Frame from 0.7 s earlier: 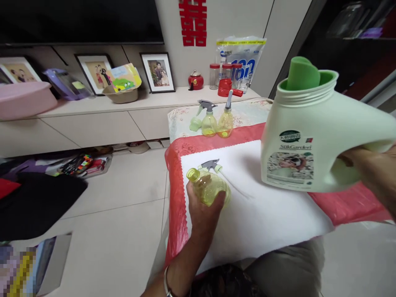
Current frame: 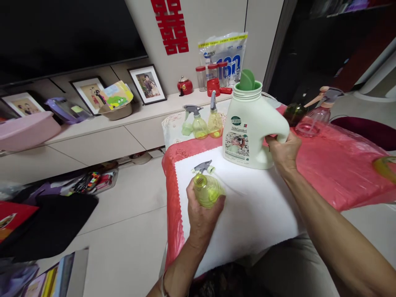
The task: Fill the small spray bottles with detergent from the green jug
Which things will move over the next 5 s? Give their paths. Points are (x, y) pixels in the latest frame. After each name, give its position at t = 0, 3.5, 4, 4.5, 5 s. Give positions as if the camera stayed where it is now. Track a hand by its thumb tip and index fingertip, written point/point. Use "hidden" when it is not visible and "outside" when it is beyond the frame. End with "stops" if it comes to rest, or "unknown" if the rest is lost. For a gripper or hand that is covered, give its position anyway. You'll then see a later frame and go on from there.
yellow translucent spray bottle body: (207, 190) (213, 201) (218, 197) (224, 200) (218, 195)
grey and green trigger spray head with tube: (204, 167) hidden hidden (314, 198) (226, 176)
left hand: (221, 194)/(198, 178) (199, 206)/(200, 197) (224, 192)/(225, 177) (233, 197)/(234, 183) (224, 190)/(227, 178)

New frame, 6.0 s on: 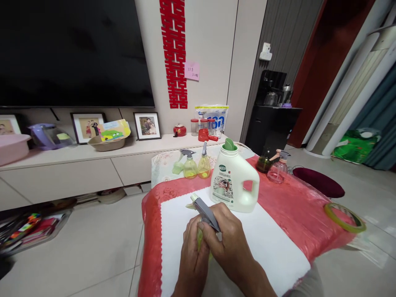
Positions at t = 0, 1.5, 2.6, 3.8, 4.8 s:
yellow translucent spray bottle body: (201, 239) (206, 245) (206, 243) (208, 245) (206, 248)
grey and green trigger spray head with tube: (205, 213) (206, 217) (207, 217) (211, 218) (208, 222)
left hand: (206, 228)/(206, 214) (202, 233)/(203, 218) (199, 231)/(198, 217) (201, 223)/(202, 218) (197, 223)/(203, 221)
right hand: (207, 220)/(202, 221) (211, 231)/(201, 222) (208, 231)/(207, 223) (211, 228)/(205, 220) (206, 228)/(196, 213)

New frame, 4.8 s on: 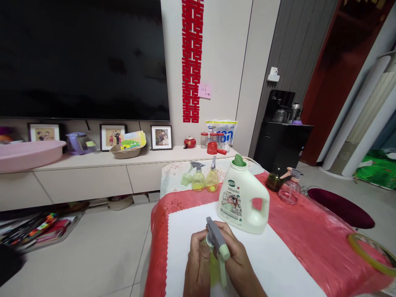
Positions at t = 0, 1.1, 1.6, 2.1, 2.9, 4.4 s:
left hand: (206, 238)/(211, 236) (207, 242)/(203, 234) unknown
right hand: (215, 244)/(205, 227) (213, 252)/(205, 232) (208, 254)/(206, 238) (215, 248)/(207, 234) (214, 251)/(207, 235) (211, 250)/(202, 235)

